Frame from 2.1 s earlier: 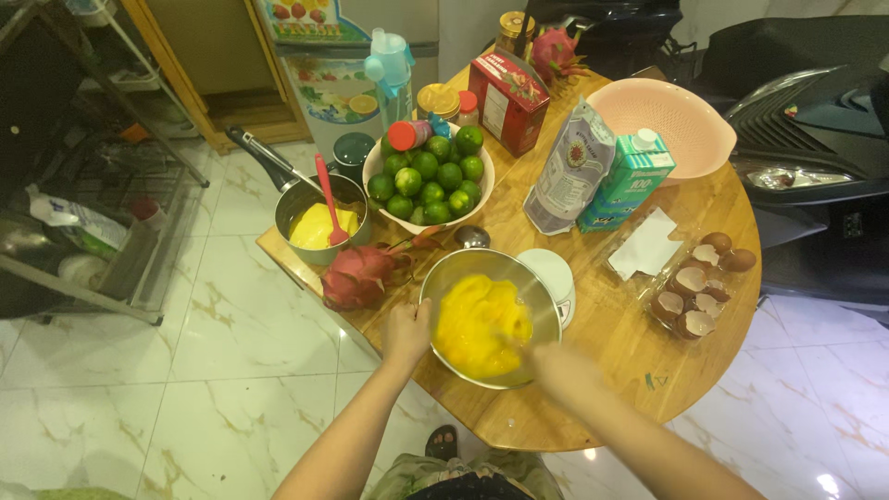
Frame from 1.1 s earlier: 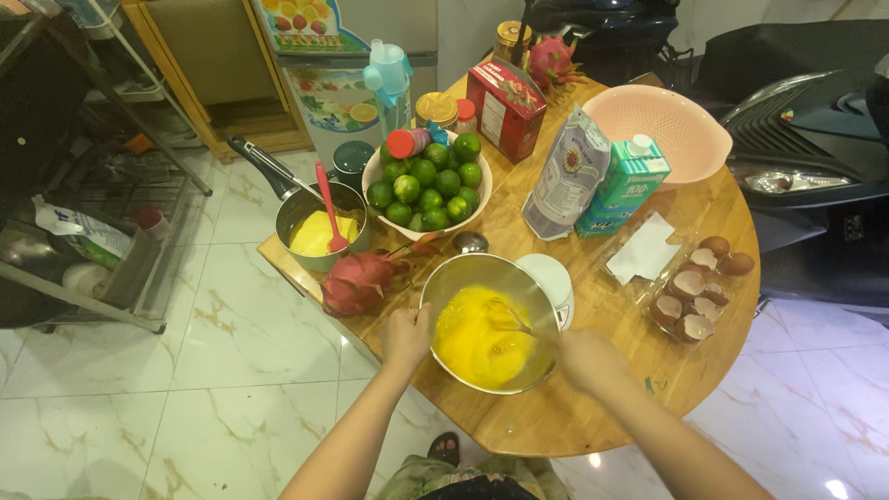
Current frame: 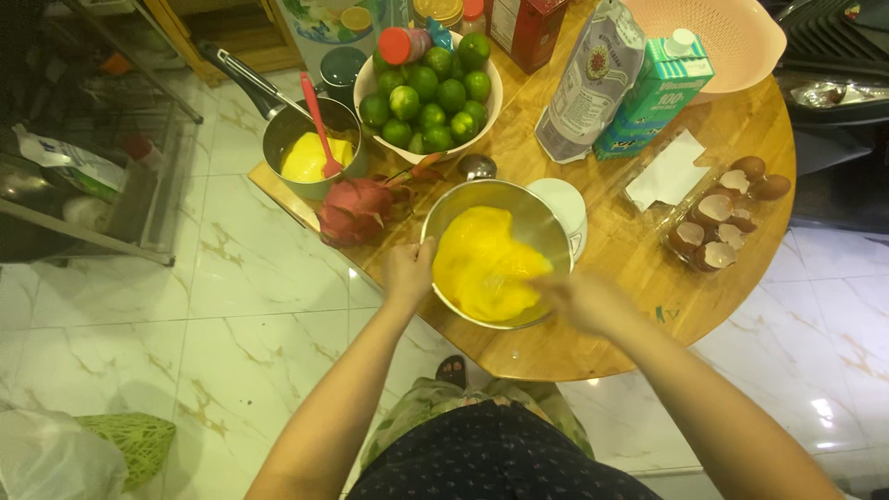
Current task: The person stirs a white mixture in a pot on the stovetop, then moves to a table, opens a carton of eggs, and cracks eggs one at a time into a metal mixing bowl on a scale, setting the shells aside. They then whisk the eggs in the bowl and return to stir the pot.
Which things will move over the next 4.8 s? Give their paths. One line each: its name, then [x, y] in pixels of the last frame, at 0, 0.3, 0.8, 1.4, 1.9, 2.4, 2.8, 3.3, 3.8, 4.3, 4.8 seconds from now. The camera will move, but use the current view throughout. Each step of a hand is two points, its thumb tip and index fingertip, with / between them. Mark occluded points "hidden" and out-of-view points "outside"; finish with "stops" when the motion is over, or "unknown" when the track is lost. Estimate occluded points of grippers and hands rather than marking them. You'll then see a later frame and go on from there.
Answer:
wire whisk: [517, 281] [528, 279] [501, 287] [514, 298] [541, 265] [501, 295] [499, 296] [530, 255] [525, 295] [541, 277] [535, 286]
right hand: [540, 298]/[522, 286] [556, 307]/[550, 303] [534, 305]/[508, 284] [554, 318]/[528, 299] [539, 319]/[519, 301] [536, 311]/[519, 296] [534, 304]/[514, 287] [558, 281]/[547, 269] [562, 297]/[533, 288] [569, 296]/[545, 283] [579, 294]/[557, 286]

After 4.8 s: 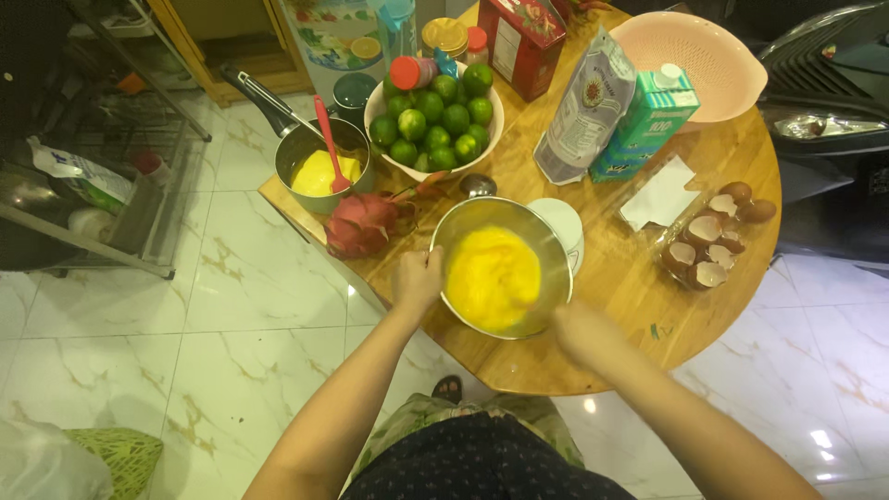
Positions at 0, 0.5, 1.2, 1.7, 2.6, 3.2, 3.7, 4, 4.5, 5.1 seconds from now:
wire whisk: [529, 304] [528, 305] [505, 291] [514, 285] [516, 275] [534, 289] [546, 272] [540, 291] [546, 260] [532, 267]
left hand: [439, 245]/[433, 270] [442, 245]/[431, 269] [443, 280]/[442, 299] [425, 275]/[424, 300] [423, 277]/[427, 296] [425, 271]/[425, 288] [431, 271]/[432, 287] stops
right hand: [571, 312]/[550, 305] [547, 316]/[520, 303] [528, 287]/[534, 310] [539, 293]/[547, 314] [546, 283]/[555, 306] [570, 274]/[562, 291] [607, 259]/[605, 290] [600, 249]/[602, 281] [607, 236]/[602, 266] [579, 284]/[554, 263]

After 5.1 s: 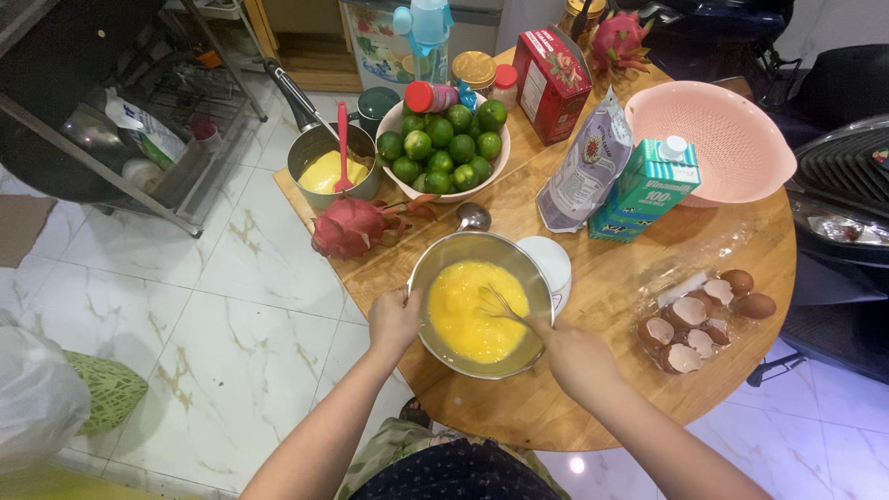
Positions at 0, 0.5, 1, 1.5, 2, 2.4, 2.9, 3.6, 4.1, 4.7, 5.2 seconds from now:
wire whisk: [513, 314] [488, 340] [522, 324] [514, 300] [514, 306] [517, 300] [526, 312] [528, 324] [514, 347] [513, 320] [516, 297]
left hand: [418, 290]/[414, 307] [420, 291]/[419, 305] [422, 290]/[420, 307] [423, 293]/[421, 309] [421, 291]/[420, 306] [424, 292]/[421, 311] [419, 294]/[419, 309] [424, 292]/[421, 313] [421, 296]/[419, 315] [420, 295]/[418, 313] [408, 308]/[411, 326]
right hand: [554, 342]/[536, 315] [547, 346]/[511, 323] [533, 344]/[517, 326] [537, 338]/[527, 324] [537, 334]/[525, 316] [533, 338]/[525, 325] [558, 340]/[535, 321] [555, 356]/[544, 337] [547, 355]/[529, 338] [541, 345]/[524, 328] [571, 343]/[547, 298]

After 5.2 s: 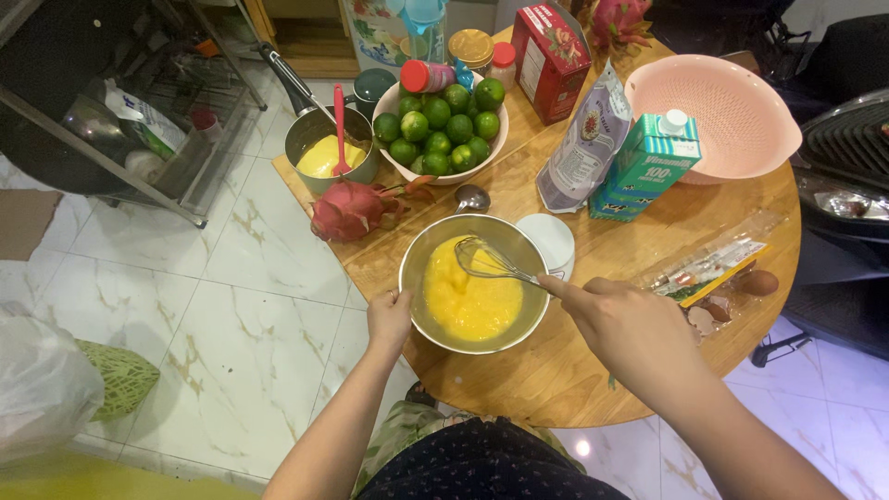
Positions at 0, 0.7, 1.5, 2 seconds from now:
wire whisk: [514, 272] [478, 278] hidden hidden
left hand: [409, 289]/[413, 307] [419, 298]/[430, 303] outside outside
right hand: [568, 316]/[544, 273] [516, 294]/[506, 261] outside outside

